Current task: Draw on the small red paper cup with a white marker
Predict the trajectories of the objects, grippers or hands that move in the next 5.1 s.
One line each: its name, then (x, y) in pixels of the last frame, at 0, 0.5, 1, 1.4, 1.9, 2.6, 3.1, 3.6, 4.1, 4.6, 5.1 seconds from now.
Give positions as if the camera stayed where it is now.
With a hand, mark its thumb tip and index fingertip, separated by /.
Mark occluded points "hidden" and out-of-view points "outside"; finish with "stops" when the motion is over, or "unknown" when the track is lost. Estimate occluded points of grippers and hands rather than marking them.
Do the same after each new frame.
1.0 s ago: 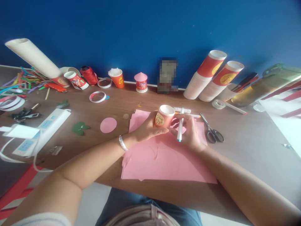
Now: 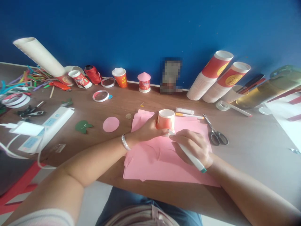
white marker with green end: (189, 154) (186, 149) (184, 149) (185, 148) (184, 148) (185, 145) stops

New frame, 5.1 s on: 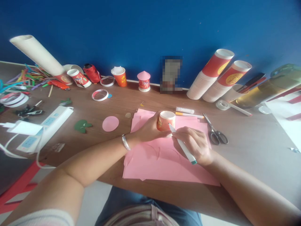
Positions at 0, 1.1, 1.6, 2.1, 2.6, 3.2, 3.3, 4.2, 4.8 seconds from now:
white marker with green end: (182, 145) (183, 144) (183, 146) (184, 147) (182, 145) (181, 145) (181, 145) (183, 146) (183, 152)
right hand: (175, 136)/(173, 135) (177, 134)/(174, 135) (178, 135)/(175, 138) (176, 136)/(174, 138) (176, 135)/(173, 137) (175, 136)/(171, 137) (176, 137)/(171, 137) (178, 136)/(173, 139) (175, 141)/(172, 145)

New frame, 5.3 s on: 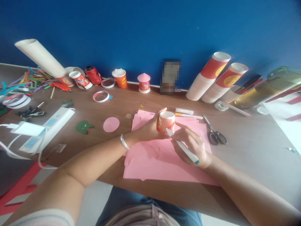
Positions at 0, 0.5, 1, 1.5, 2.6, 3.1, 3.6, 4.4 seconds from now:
left hand: (173, 138)/(170, 110) (170, 128)/(167, 109) (172, 132)/(167, 113) (172, 131)/(168, 114) (171, 131)/(167, 114) (172, 131)/(167, 118) (172, 131)/(168, 113) (171, 131)/(169, 113)

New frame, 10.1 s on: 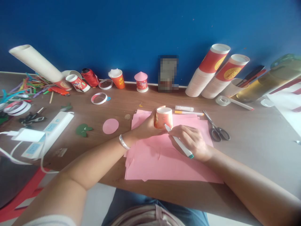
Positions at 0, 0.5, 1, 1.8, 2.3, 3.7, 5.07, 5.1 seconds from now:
left hand: (171, 131)/(167, 113) (170, 130)/(167, 112) (170, 130)/(167, 111) (170, 130)/(167, 110) (171, 130)/(168, 113) (171, 129)/(162, 102) stops

